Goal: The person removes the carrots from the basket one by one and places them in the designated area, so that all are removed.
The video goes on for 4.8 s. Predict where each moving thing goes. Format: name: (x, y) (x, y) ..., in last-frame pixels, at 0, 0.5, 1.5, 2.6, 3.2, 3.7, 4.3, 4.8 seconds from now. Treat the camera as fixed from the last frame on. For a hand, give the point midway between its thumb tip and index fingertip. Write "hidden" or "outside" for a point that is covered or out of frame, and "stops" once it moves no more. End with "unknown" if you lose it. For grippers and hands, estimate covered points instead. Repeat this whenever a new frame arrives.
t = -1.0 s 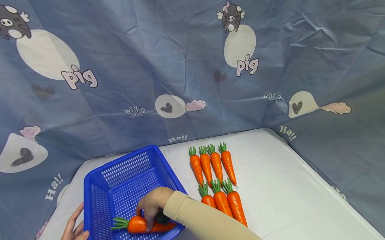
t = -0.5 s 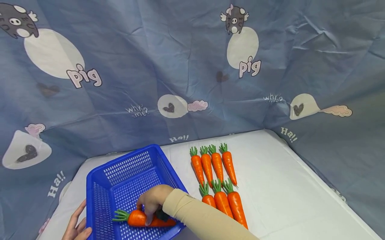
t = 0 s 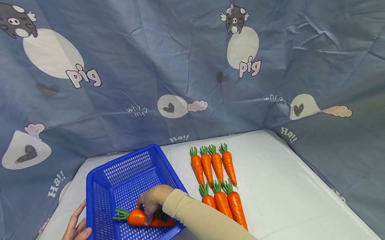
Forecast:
orange toy carrot with green top: (146, 219) (146, 219) (149, 206) (158, 187) (168, 175) (181, 170) (208, 163) (226, 168)
right hand: (139, 219) (139, 219) (142, 204) (152, 185) (163, 173) (176, 168) (203, 161) (220, 165)

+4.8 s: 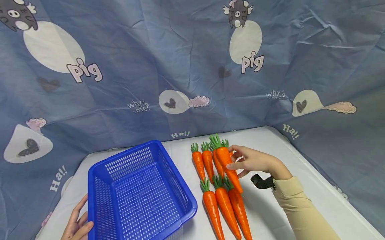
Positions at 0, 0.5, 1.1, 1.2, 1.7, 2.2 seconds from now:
orange toy carrot with green top: (227, 164) (245, 175) (256, 193) (256, 196) (255, 206) hidden
right hand: (222, 161) (238, 171) (248, 188) (249, 190) (249, 199) unknown

